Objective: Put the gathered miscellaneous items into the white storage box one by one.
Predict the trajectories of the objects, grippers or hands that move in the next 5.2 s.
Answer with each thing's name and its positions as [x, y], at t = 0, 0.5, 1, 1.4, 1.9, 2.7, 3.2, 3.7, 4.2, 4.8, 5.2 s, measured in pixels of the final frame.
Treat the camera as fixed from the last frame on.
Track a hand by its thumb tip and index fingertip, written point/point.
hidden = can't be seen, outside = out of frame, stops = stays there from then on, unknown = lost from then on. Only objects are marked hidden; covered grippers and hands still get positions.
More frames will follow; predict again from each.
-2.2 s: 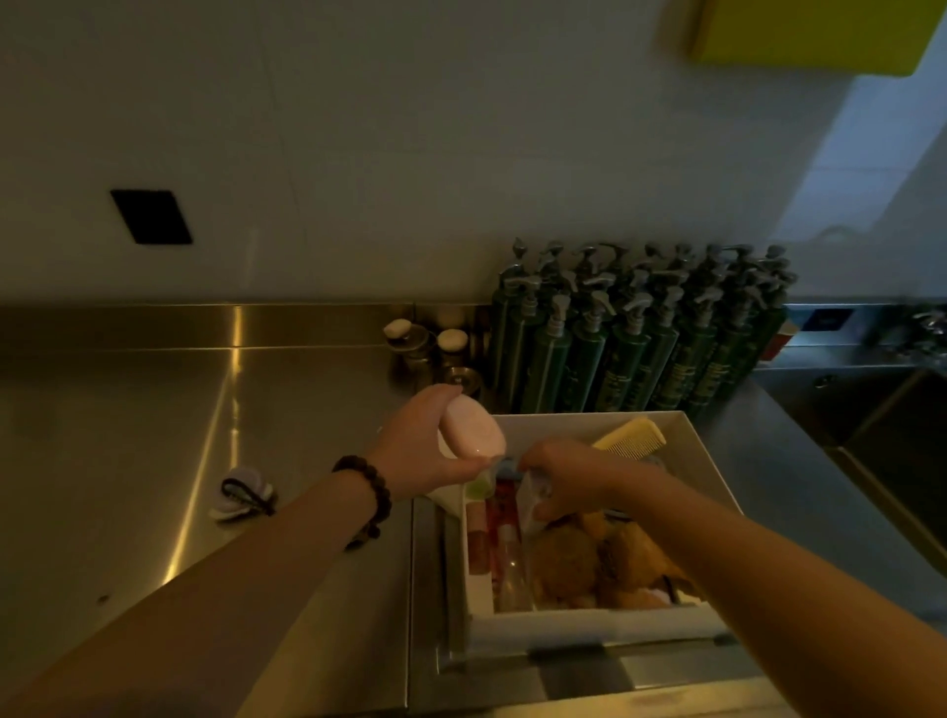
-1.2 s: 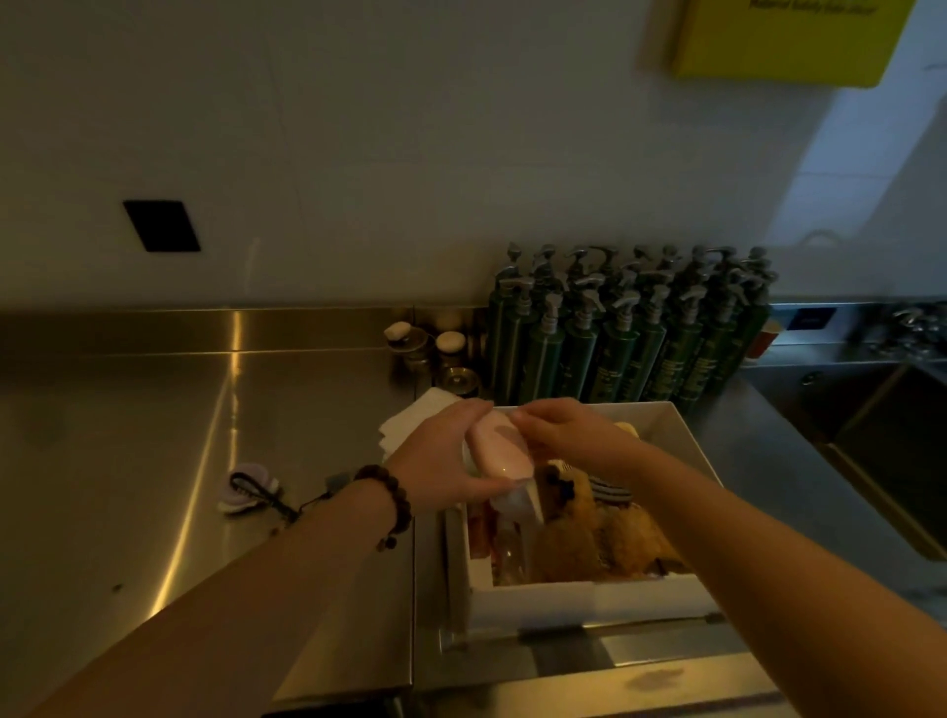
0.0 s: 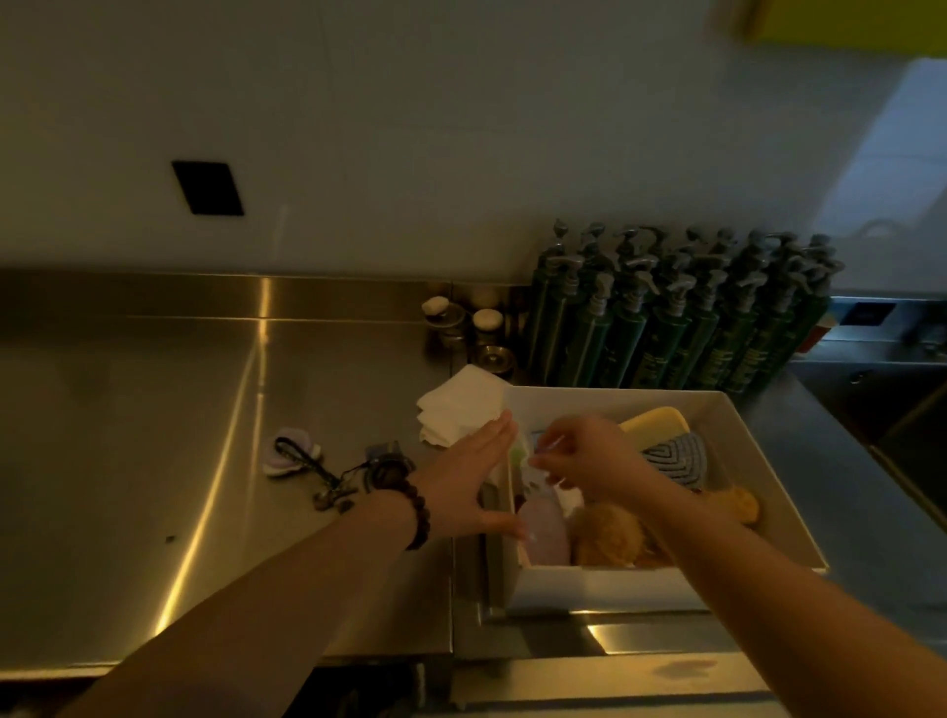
lilac round compact: [290, 452] [287, 446] [289, 442] [291, 426] [511, 366] [592, 473] [584, 470] [577, 468] stops
black round compact: [388, 472] [369, 472] [369, 477] [380, 471] [598, 383] [673, 482] stops
keys with black strap: [329, 484] [329, 484] [329, 484] [329, 484] [329, 484] [329, 484] [329, 484] [337, 501] [411, 404] [595, 474] [593, 489]
left hand: [526, 529]/[511, 419] [298, 479]/[287, 425] [305, 461]/[297, 446] [306, 439]/[293, 414] [523, 390]/[513, 348] [609, 493]/[606, 463] [454, 415]/[443, 374] [350, 551]/[344, 488] [408, 417]/[416, 414] [580, 452]/[576, 443] [589, 455]/[541, 377]
right hand: [528, 455]/[534, 445] [357, 501]/[369, 451] [373, 514]/[374, 449] [374, 493]/[386, 451] [577, 400]/[599, 363] [663, 501]/[654, 457] [474, 429]/[471, 401] [356, 527]/[352, 506] [424, 405]/[421, 392] [632, 474]/[624, 449] [648, 452]/[664, 396]

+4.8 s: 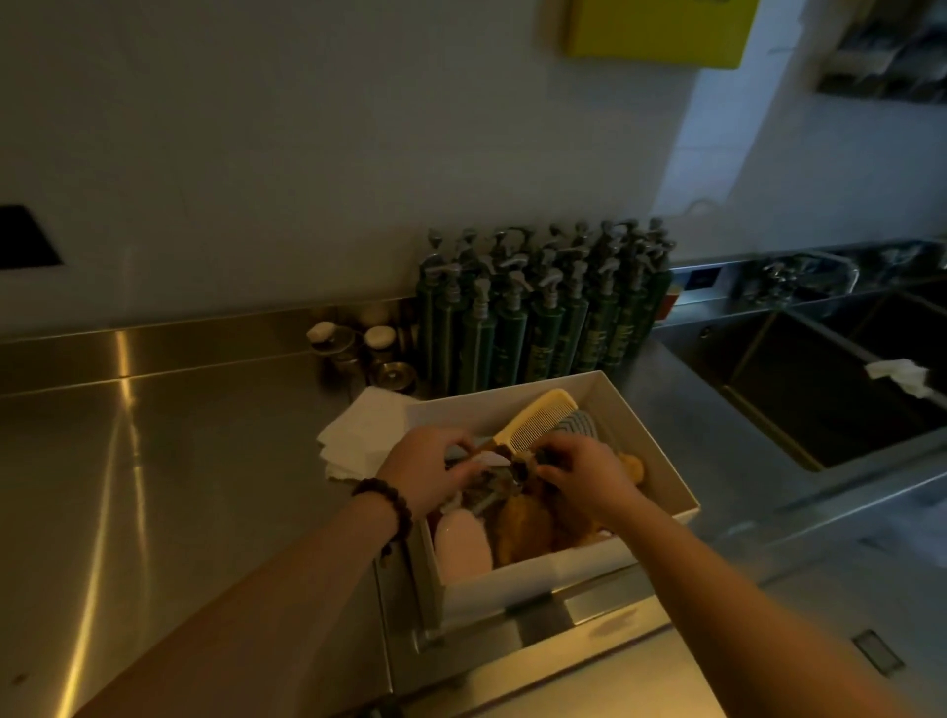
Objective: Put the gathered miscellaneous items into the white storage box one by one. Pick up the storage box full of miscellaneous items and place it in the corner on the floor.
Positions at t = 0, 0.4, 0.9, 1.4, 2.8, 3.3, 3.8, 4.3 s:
white storage box: [540, 496] [540, 496] [545, 486] [548, 484] outside hidden hidden outside
left hand: [487, 456]/[482, 449] [494, 459]/[438, 391] [479, 482]/[413, 418] [468, 480]/[413, 435] outside unknown
right hand: [537, 465]/[527, 443] [547, 441]/[553, 386] [600, 434]/[613, 375] [617, 446]/[613, 396] unknown

